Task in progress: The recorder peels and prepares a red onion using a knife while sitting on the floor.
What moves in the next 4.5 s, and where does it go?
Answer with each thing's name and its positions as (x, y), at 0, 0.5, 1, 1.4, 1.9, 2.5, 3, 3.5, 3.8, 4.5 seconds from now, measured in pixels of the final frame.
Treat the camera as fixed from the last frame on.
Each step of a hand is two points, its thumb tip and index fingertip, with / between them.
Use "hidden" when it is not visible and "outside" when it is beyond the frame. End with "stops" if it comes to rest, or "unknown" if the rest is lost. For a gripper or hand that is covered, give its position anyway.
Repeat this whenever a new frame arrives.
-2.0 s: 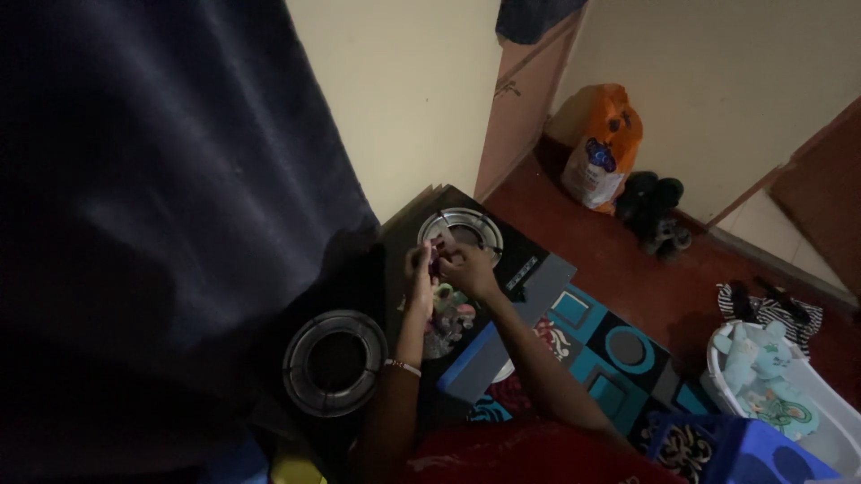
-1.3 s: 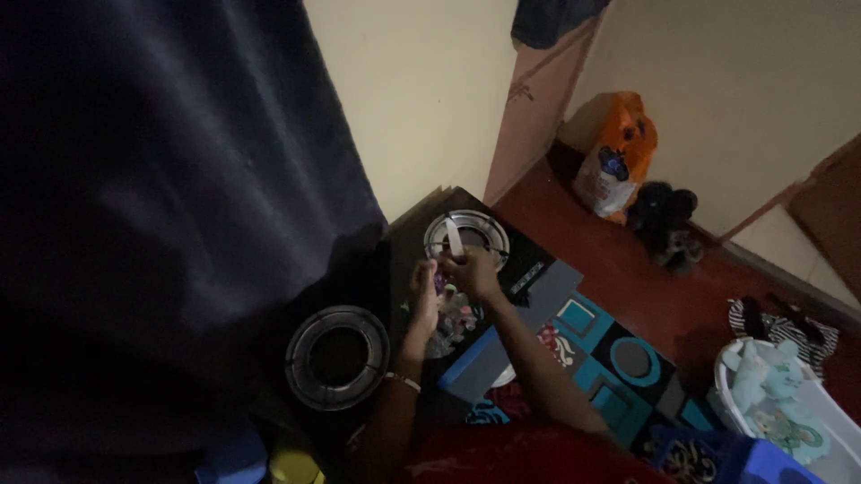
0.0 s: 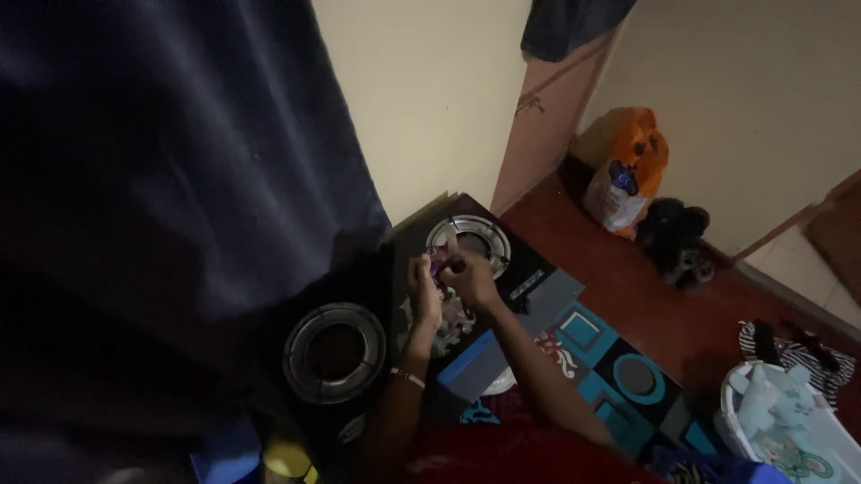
red onion: (437, 266) (429, 265) (448, 253) (447, 263) (460, 268) (458, 275) (464, 261) (473, 254) (474, 255) (483, 263)
small kitchen knife: (452, 247) (448, 260) (461, 252) (474, 251) (477, 261) (480, 261) (473, 310) hidden hidden hidden
left hand: (423, 256)/(431, 265) (410, 256)/(419, 257) (420, 243)/(441, 263) (425, 245)/(437, 246) (443, 242)/(451, 265) (440, 242)/(449, 269) (447, 253)/(453, 247) (474, 272)/(465, 262) (475, 268)/(468, 261) (484, 275)/(479, 246)
right hand: (442, 273)/(444, 267) (444, 270)/(447, 262) (435, 262)/(445, 250) (461, 249)/(458, 247) (462, 272)/(462, 257) (466, 261)/(466, 257) (478, 244)/(464, 262) (473, 250)/(465, 256) (469, 255)/(464, 261) (482, 247)/(470, 258)

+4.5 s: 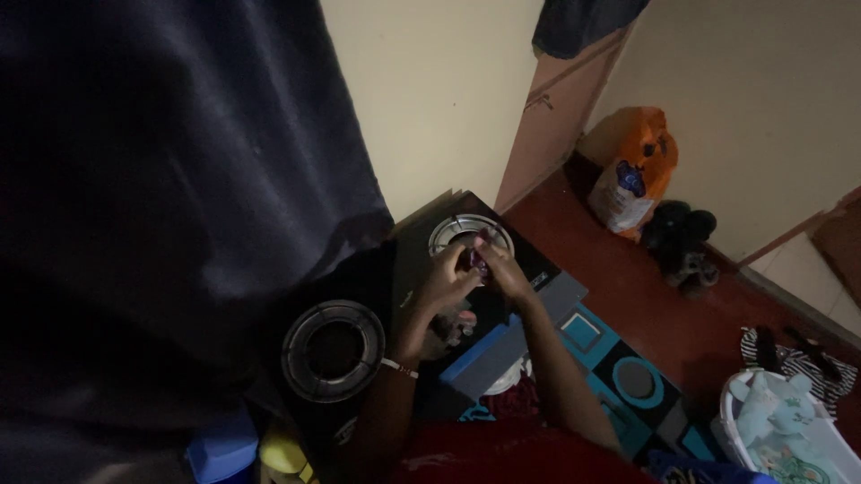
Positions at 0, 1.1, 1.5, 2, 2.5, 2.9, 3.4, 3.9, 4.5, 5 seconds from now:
red onion: (479, 258) (442, 236) (446, 240) (452, 239) (457, 245) (452, 249) (442, 260) (437, 262) (424, 277) (431, 262)
small kitchen knife: hidden (464, 247) (462, 249) (462, 251) (483, 283) (464, 251) (463, 250) (454, 273) (446, 282) (447, 263)
left hand: (479, 270)/(475, 240) (420, 226)/(449, 224) (420, 223)/(455, 231) (434, 227)/(455, 231) (445, 235)/(459, 237) (444, 240)/(453, 237) (423, 241)/(440, 245) (420, 244)/(430, 247) (408, 267)/(412, 257) (407, 246)/(424, 244)
right hand: (479, 242)/(466, 253) (467, 259)/(471, 261) (465, 249)/(460, 262) (460, 254)/(464, 266) (468, 241)/(470, 270) (462, 248)/(468, 243) (472, 250)/(476, 242) (449, 293)/(457, 275) (448, 294)/(448, 282) (453, 284)/(449, 271)

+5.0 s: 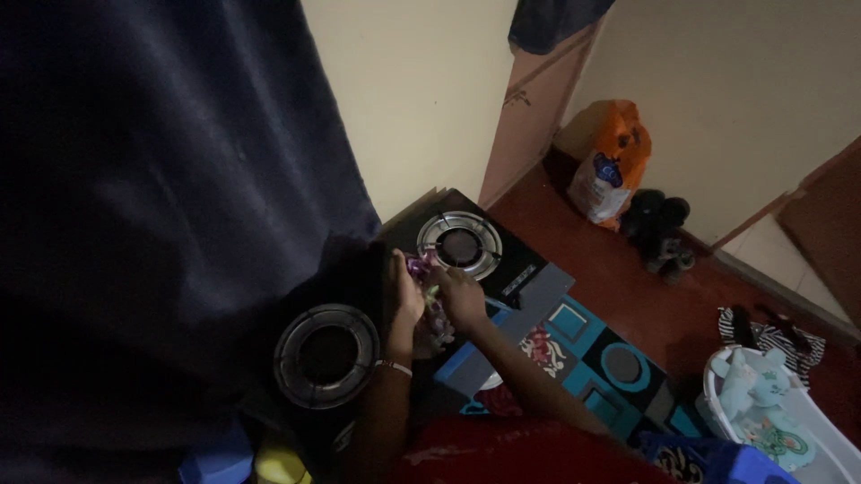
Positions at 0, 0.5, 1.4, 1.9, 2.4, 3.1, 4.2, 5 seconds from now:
left hand: (394, 252)/(411, 249) (407, 250)/(414, 252) (413, 256)/(422, 258) (407, 264)/(421, 258) (407, 262)/(419, 266) (398, 265)/(412, 258) (399, 262)/(410, 266) (395, 251)/(408, 254)
right hand: (442, 289)/(438, 276) (448, 283)/(443, 265) (445, 289)/(436, 254) (434, 289)/(431, 260) (416, 281)/(417, 263) (440, 265)/(449, 258) (434, 296)/(438, 283) (423, 284)/(428, 256)

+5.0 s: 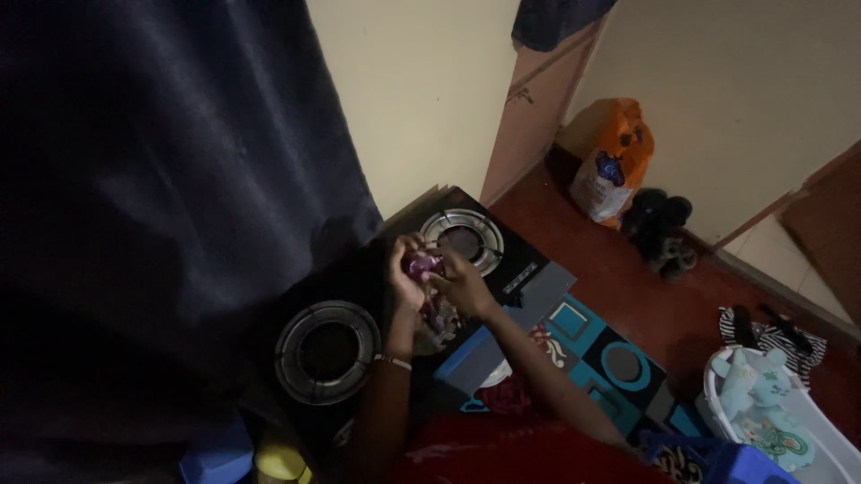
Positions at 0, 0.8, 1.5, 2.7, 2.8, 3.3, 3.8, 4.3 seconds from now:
red onion: (421, 265) (415, 246) (421, 253) (437, 261) (438, 258) (432, 258) (439, 258) (443, 255)
small kitchen knife: (436, 254) (442, 252) (448, 263) (443, 283) (445, 281) (453, 270) stops
left hand: (399, 243)/(411, 247) (387, 222)/(420, 231) (384, 218)/(432, 248) (434, 229)/(445, 264) (430, 228)/(447, 260) (416, 238)/(440, 247) (435, 239)/(445, 254) (425, 234)/(446, 241)
right hand: (426, 276)/(431, 249) (451, 269)/(460, 267) (452, 274)/(463, 272) (443, 284)/(439, 306) (444, 281)/(440, 310) (455, 284)/(457, 280) (450, 282)/(452, 290) (449, 279)/(446, 267)

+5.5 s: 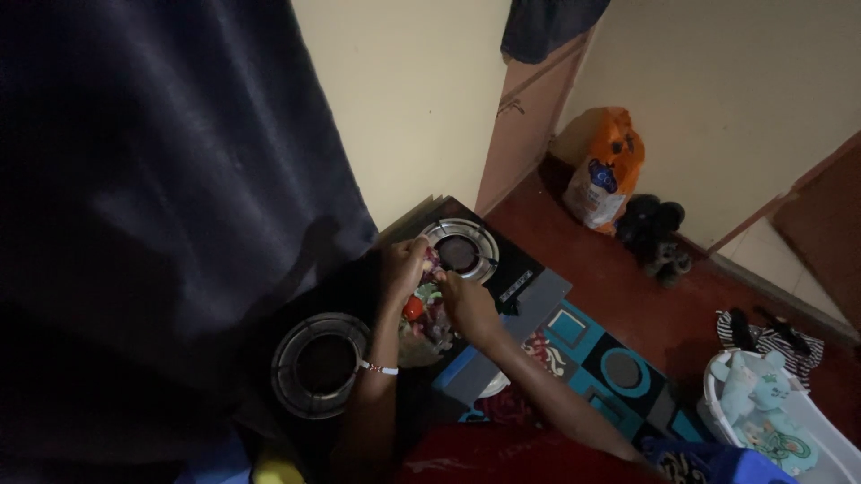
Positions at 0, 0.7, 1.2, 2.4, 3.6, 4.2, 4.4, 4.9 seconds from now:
red onion: (428, 261) (425, 260) (417, 266) (424, 260) (427, 259) (416, 260) (405, 260) (412, 258)
small kitchen knife: (439, 273) (436, 276) (429, 277) (444, 265) (437, 274) (434, 275) (440, 268) (438, 309)
left hand: (422, 238)/(421, 260) (403, 246)/(426, 251) (412, 236)/(425, 262) (409, 242)/(438, 248) (408, 243)/(432, 250) (392, 247)/(418, 247) (380, 249)/(410, 246) (394, 243)/(418, 244)
right hand: (440, 277)/(448, 287) (435, 280)/(434, 292) (430, 280)/(434, 287) (441, 277)/(447, 272) (435, 275)/(443, 286) (427, 275)/(433, 285) (440, 274)/(442, 273) (430, 316)/(431, 313)

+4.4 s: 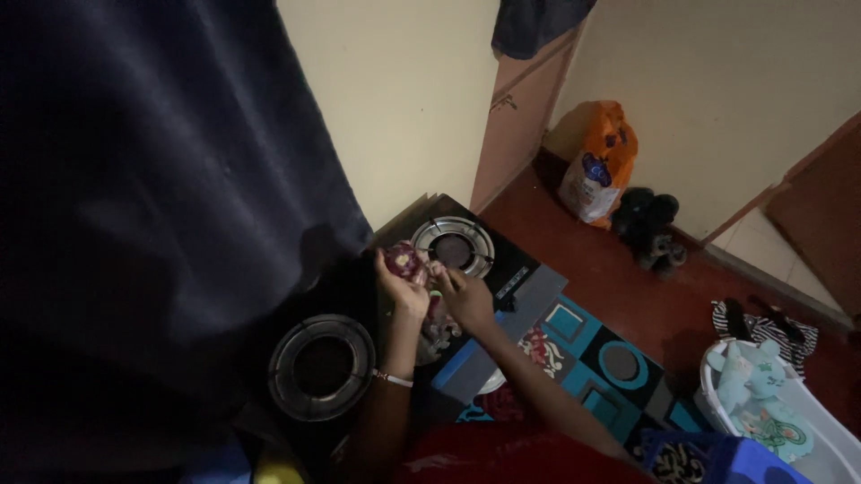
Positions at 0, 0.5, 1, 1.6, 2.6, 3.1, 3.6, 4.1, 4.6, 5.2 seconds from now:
red onion: (402, 261) (409, 259) (427, 256) (436, 254) (442, 260) (445, 265) (431, 252) (464, 248) (475, 247) (477, 255)
small kitchen knife: (437, 268) (437, 308) (466, 246) (470, 249) (470, 266) (492, 251) (501, 252) (497, 245) (498, 255) (512, 250)
left hand: (377, 250)/(407, 246) (390, 244)/(415, 244) (406, 247)/(415, 239) (414, 241)/(428, 232) (429, 255)/(442, 243) (428, 254)/(446, 249) (396, 252)/(410, 239) (460, 260)/(445, 234) (462, 258)/(455, 256) (477, 266)/(461, 255)
right hand: (438, 273)/(440, 273) (430, 316)/(431, 312) (457, 249)/(454, 267) (449, 258)/(449, 267) (451, 269)/(449, 244) (462, 261)/(458, 247) (476, 247)/(457, 247) (479, 244)/(466, 233) (466, 250)/(464, 239) (496, 236)/(478, 241)

